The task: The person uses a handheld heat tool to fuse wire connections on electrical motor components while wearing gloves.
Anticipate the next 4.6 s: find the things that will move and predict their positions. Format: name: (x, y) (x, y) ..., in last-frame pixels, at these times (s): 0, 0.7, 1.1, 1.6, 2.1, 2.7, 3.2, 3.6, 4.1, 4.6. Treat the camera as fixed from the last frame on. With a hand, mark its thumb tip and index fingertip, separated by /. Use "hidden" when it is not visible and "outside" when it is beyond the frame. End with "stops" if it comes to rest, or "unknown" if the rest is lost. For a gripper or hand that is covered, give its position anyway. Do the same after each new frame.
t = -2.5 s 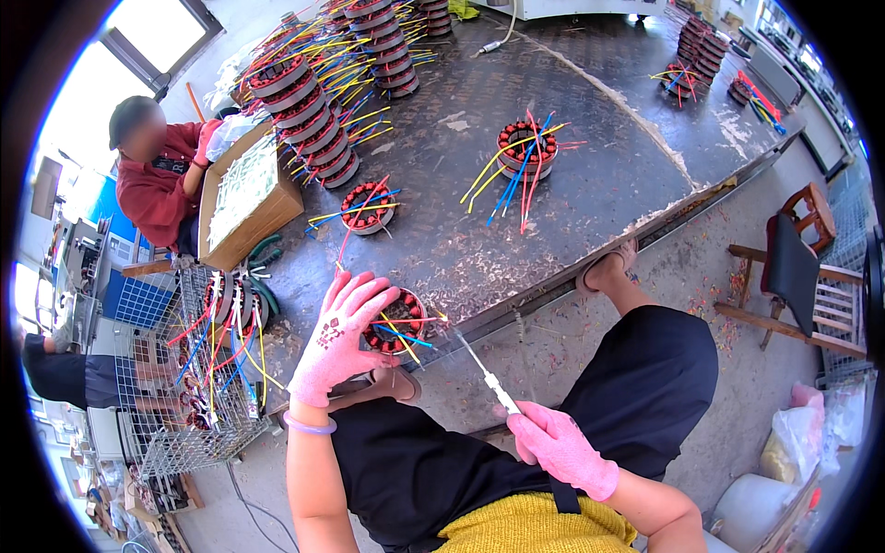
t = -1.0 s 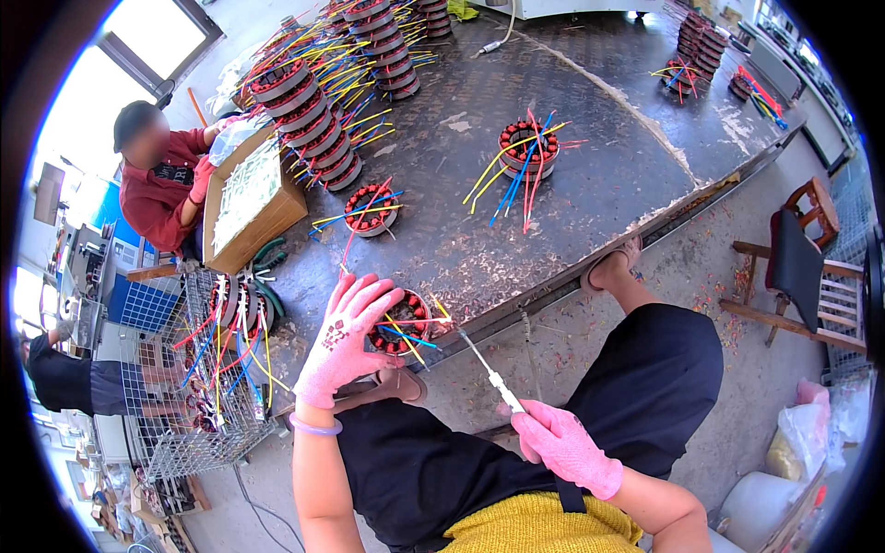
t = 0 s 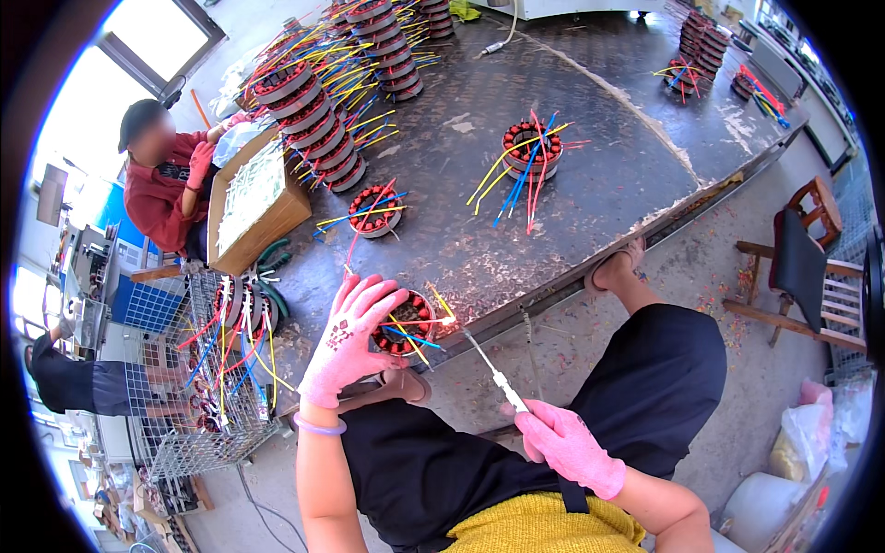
white-handled gas torch: (507, 388) (509, 389) (556, 373) (619, 341) (639, 336) (631, 339) (626, 337) (625, 336) (638, 335) (567, 370)
red-wound stator with coloured leads: (401, 322) (402, 325) (412, 330) (373, 253) (365, 207) stops
red-wound stator with coloured leads: (532, 147) (532, 147) (532, 147) (532, 147) (532, 147) (532, 147) (532, 147) (532, 147) (520, 146) (391, 306)
left hand: (404, 363)/(407, 293) (407, 363)/(408, 293) (426, 377)/(415, 298) (403, 301)/(359, 216) (377, 225)/(344, 183) (385, 239)/(354, 172) (380, 245)/(358, 172) (386, 208)/(359, 145) (550, 169)/(498, 121) (421, 343)/(388, 263)
right hand: (519, 416)/(503, 414) (521, 417)/(504, 416) (571, 408)/(550, 401) (629, 371)/(623, 395) (649, 363)/(638, 389) (642, 366)/(638, 396) (636, 367)/(622, 379) (633, 369)/(609, 360) (645, 368)/(621, 361) (579, 404)/(555, 395)

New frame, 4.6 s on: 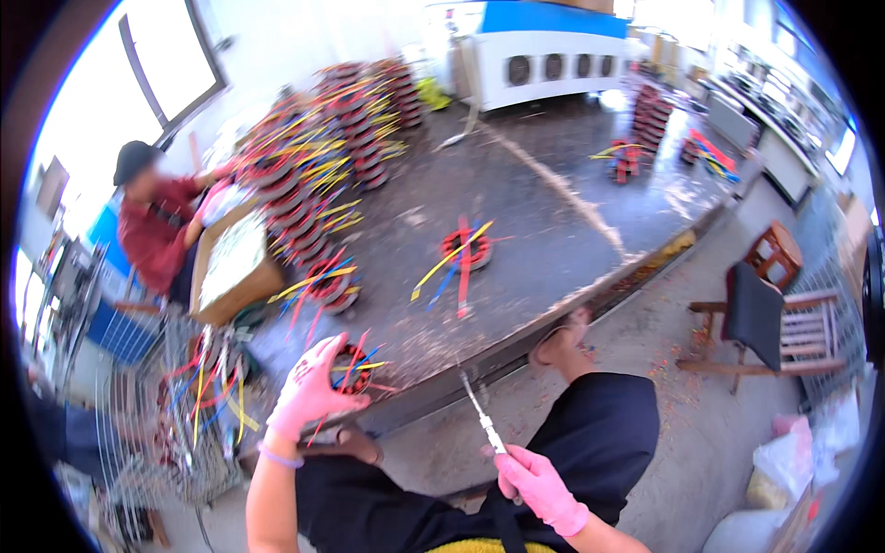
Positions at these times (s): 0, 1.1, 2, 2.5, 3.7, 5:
white-handled gas torch: (491, 431) (447, 460) stops
right hand: (500, 459)/(483, 453) (460, 482)/(448, 478) (454, 480)/(444, 477) stops

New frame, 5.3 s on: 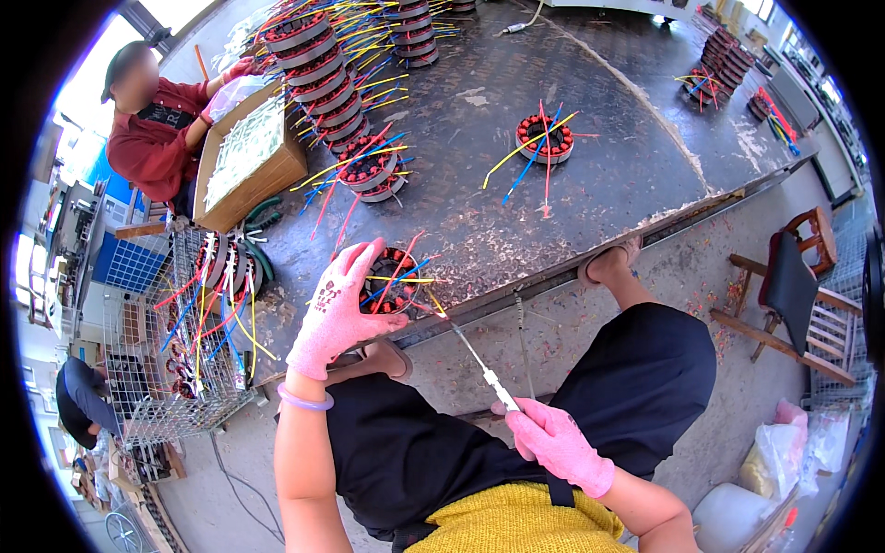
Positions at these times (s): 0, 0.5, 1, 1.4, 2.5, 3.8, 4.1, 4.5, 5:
white-handled gas torch: (498, 387) (496, 388) (526, 371) (543, 361) (541, 363) (529, 372) (524, 379) (510, 390) (499, 392)
left hand: (403, 323)/(380, 240) (402, 323)/(379, 241) (390, 305)/(374, 238) (314, 270)/(392, 246) (409, 317)/(374, 240) (410, 327)/(386, 249) (406, 328)/(386, 251) stops
right hand: (509, 415)/(494, 415) (510, 416)/(495, 417) (538, 404)/(519, 399) (557, 392)/(535, 389) (552, 392)/(533, 391) (541, 402)/(530, 404) (537, 410)/(517, 406) (523, 421)/(506, 413) (514, 424)/(497, 414)

